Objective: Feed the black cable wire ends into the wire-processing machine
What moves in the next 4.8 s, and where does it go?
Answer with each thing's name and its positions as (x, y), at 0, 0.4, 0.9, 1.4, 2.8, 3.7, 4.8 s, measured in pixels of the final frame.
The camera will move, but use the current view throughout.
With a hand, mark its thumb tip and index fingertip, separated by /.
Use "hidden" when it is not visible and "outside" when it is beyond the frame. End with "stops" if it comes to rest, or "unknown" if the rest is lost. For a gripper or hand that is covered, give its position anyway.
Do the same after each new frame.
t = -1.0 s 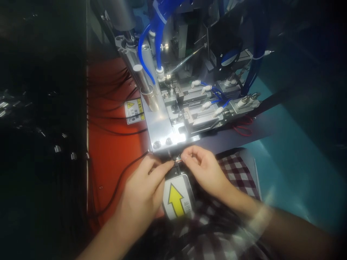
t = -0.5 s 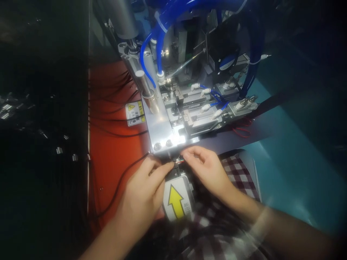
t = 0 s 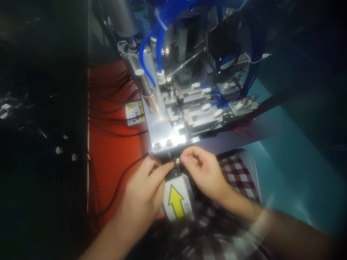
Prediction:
left hand: (161, 172)/(174, 164) (161, 172)/(173, 165) (162, 172)/(174, 165) (161, 175)/(173, 166) (151, 177)/(175, 161) (159, 171)/(170, 165) (160, 171)/(171, 167)

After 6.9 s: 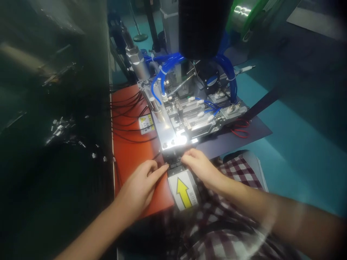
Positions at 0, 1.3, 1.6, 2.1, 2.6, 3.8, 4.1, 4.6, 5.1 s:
black cable: (170, 165) (162, 168) (161, 167) (161, 169) (161, 168) (151, 154) (149, 155) (150, 154) (152, 152)
left hand: (154, 176)/(168, 167) (139, 180)/(157, 171) (139, 180)/(157, 171) (139, 180)/(157, 170) (141, 180)/(158, 170) (138, 162)/(149, 160) (147, 164)/(148, 156) (151, 162)/(150, 150) (143, 160)/(152, 158)
right hand: (182, 160)/(186, 162) (197, 168)/(184, 162) (192, 154)/(193, 160) (184, 156)/(189, 163) (182, 159)/(185, 160) (205, 205)/(212, 209) (203, 212)/(211, 215) (203, 229)/(211, 232) outside

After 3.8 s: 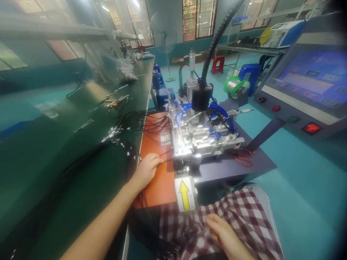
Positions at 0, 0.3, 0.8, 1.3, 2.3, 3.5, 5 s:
black cable: hidden hidden hidden (163, 257) (186, 228) (189, 208) (187, 188)
left hand: (158, 162)/(165, 163) (163, 165)/(164, 160) (165, 165)/(166, 156) (161, 162)/(166, 162) (160, 174)/(167, 167) (190, 209)/(189, 215) (187, 185)/(187, 192)
right hand: (203, 216)/(209, 225) (201, 223)/(208, 232) (198, 234)/(205, 242) outside (210, 254)/(198, 240) (198, 212)/(192, 209) (191, 189)/(191, 191)

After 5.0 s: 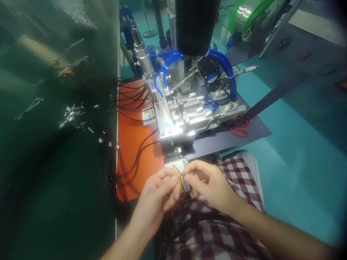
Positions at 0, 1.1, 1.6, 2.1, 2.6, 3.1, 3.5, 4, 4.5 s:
black cable: (179, 177) (181, 181) (176, 170) (171, 152) (172, 154) (172, 151) stops
left hand: (178, 175)/(179, 182) (184, 181)/(181, 185) (177, 169)/(174, 176) (171, 150)/(169, 155) (175, 153)/(172, 157) (162, 157)/(171, 152) stops
right hand: (183, 176)/(183, 178) (185, 180)/(186, 183) (179, 169)/(180, 176) (172, 153)/(173, 156) (175, 155)/(175, 161) (183, 148)/(182, 151) (183, 148)/(183, 151) stops

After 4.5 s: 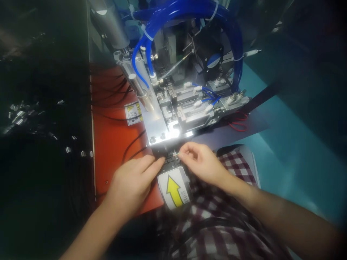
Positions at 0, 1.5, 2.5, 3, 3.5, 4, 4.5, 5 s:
right hand: (180, 155)/(181, 159) (188, 158)/(178, 153) (179, 153)/(180, 158) (180, 153)/(181, 157) (183, 152)/(182, 154) (179, 154)/(180, 157) stops

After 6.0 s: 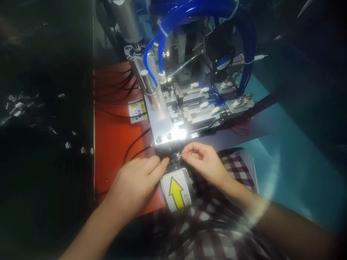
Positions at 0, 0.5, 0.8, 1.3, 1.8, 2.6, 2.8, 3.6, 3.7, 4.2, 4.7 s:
left hand: (157, 169)/(167, 161) (157, 169)/(167, 161) (157, 168)/(166, 160) (156, 169)/(166, 161) (158, 169)/(167, 161) (157, 169)/(167, 161) (157, 170)/(171, 160) (156, 170)/(175, 158) stops

